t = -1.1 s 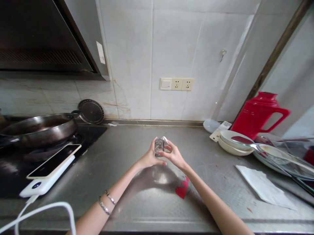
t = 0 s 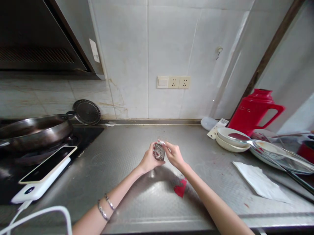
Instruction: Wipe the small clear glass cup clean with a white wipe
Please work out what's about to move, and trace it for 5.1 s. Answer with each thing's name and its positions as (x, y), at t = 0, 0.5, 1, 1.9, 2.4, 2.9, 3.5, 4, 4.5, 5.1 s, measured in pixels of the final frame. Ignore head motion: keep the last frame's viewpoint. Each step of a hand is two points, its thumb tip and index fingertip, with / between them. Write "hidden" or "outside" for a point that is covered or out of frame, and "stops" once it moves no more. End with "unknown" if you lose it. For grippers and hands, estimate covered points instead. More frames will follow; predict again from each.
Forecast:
small clear glass cup: (158, 151) (155, 147) (159, 151) (158, 150) (156, 151) (156, 146) (157, 148) (153, 144) (157, 149) (157, 148)
small white wipe: (162, 143) (157, 152) (164, 139) (165, 139) (156, 150) (152, 156) (162, 144) (162, 146) (159, 149) (162, 147)
left hand: (165, 163)/(159, 144) (163, 158)/(155, 142) (165, 163)/(159, 143) (165, 161)/(159, 144) (164, 159)/(159, 145) (159, 157)/(154, 143) (165, 157)/(159, 144) (162, 151)/(155, 143) (164, 155)/(161, 149) (163, 154)/(159, 148)
right hand: (163, 146)/(157, 144) (160, 154)/(152, 148) (166, 140)/(162, 143) (167, 144)/(161, 140) (162, 151)/(153, 147) (158, 158)/(148, 156) (164, 146)/(158, 143) (165, 148)/(158, 144) (163, 150)/(156, 145) (166, 149)/(158, 144)

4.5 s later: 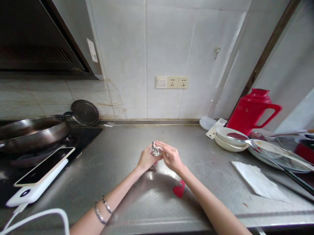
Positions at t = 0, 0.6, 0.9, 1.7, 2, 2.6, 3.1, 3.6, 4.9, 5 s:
small clear glass cup: (156, 149) (155, 148) (157, 151) (157, 149) (154, 146) (151, 144) (155, 150) stops
small white wipe: (158, 149) (161, 147) (159, 145) (164, 143) (158, 146) (159, 150) (155, 152) (152, 155) (158, 143) (158, 143)
left hand: (163, 155)/(160, 150) (162, 155)/(158, 148) (164, 158)/(160, 150) (165, 155)/(160, 150) (162, 152)/(158, 151) (159, 150)/(155, 147) (161, 156)/(158, 152) (157, 154)/(156, 150) (160, 150)/(158, 151) (160, 151)/(158, 152)
right hand: (162, 150)/(154, 145) (165, 149)/(157, 144) (162, 147)/(156, 143) (165, 145)/(159, 142) (163, 149)/(155, 143) (160, 153)/(154, 151) (160, 151)/(153, 147) (157, 156)/(151, 156) (157, 159)/(155, 140) (155, 160)/(155, 140)

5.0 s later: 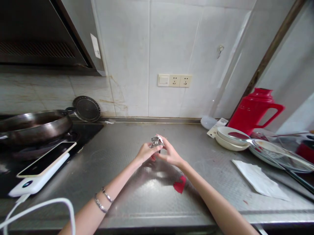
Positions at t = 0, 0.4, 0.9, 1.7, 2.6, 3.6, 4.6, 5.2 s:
small white wipe: (160, 138) (162, 139) (161, 137) (160, 141) (153, 149) (155, 149) (161, 145) (155, 153)
left hand: (161, 146)/(159, 148) (162, 159)/(163, 147) (164, 155)/(156, 137) (161, 158)/(156, 140) (161, 153)/(152, 139) (164, 155)/(157, 140) (163, 151)/(157, 142) (159, 147)/(154, 141)
right hand: (157, 155)/(157, 136) (157, 153)/(157, 137) (158, 149)/(157, 139) (161, 143)/(156, 139) (161, 152)/(151, 148) (163, 151)/(153, 147) (165, 147)/(157, 141) (161, 154)/(153, 149)

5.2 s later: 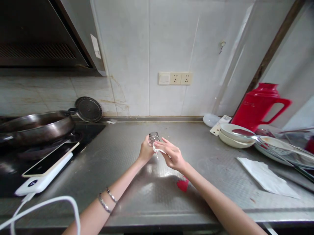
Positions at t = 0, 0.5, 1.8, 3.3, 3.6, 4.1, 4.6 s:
small clear glass cup: (154, 138) (158, 143) (159, 144) (160, 145) (157, 142) stops
small white wipe: (157, 150) (165, 136) (162, 137) (160, 141) (165, 137) (161, 136) (161, 145)
left hand: (161, 145)/(156, 139) (167, 151)/(159, 138) (165, 160)/(162, 137) (167, 153)/(161, 139) (165, 150)/(157, 137) (166, 154)/(158, 138) (165, 151)/(156, 138)
right hand: (163, 151)/(155, 146) (167, 139)/(161, 135) (158, 153)/(160, 134) (163, 144)/(156, 140) (168, 140)/(162, 141) (164, 138)/(161, 144) (162, 148)/(155, 141)

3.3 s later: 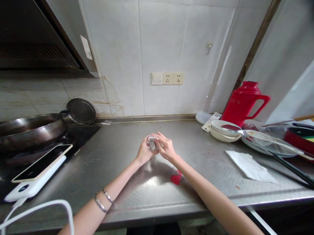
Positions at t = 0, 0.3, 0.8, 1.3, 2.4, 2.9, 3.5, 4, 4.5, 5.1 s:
small white wipe: (153, 138) (157, 135) (153, 134) (153, 142) (147, 148) (156, 136) (155, 143) (158, 132) (152, 136) (156, 134)
right hand: (155, 141)/(149, 138) (160, 137)/(154, 139) (156, 135)/(154, 141) (154, 145)/(147, 139) (154, 149)/(145, 145) (159, 139)/(154, 137) (158, 146)/(151, 140) (160, 133)/(160, 140) (151, 156)/(150, 135) (152, 151)/(151, 136)

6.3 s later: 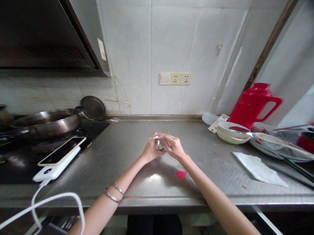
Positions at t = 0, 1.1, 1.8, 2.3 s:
small white wipe: (158, 138) (157, 138) (157, 138) (152, 152)
right hand: (162, 140)/(156, 137) (162, 139)/(157, 138) (162, 139)/(156, 138) (162, 151)/(153, 148)

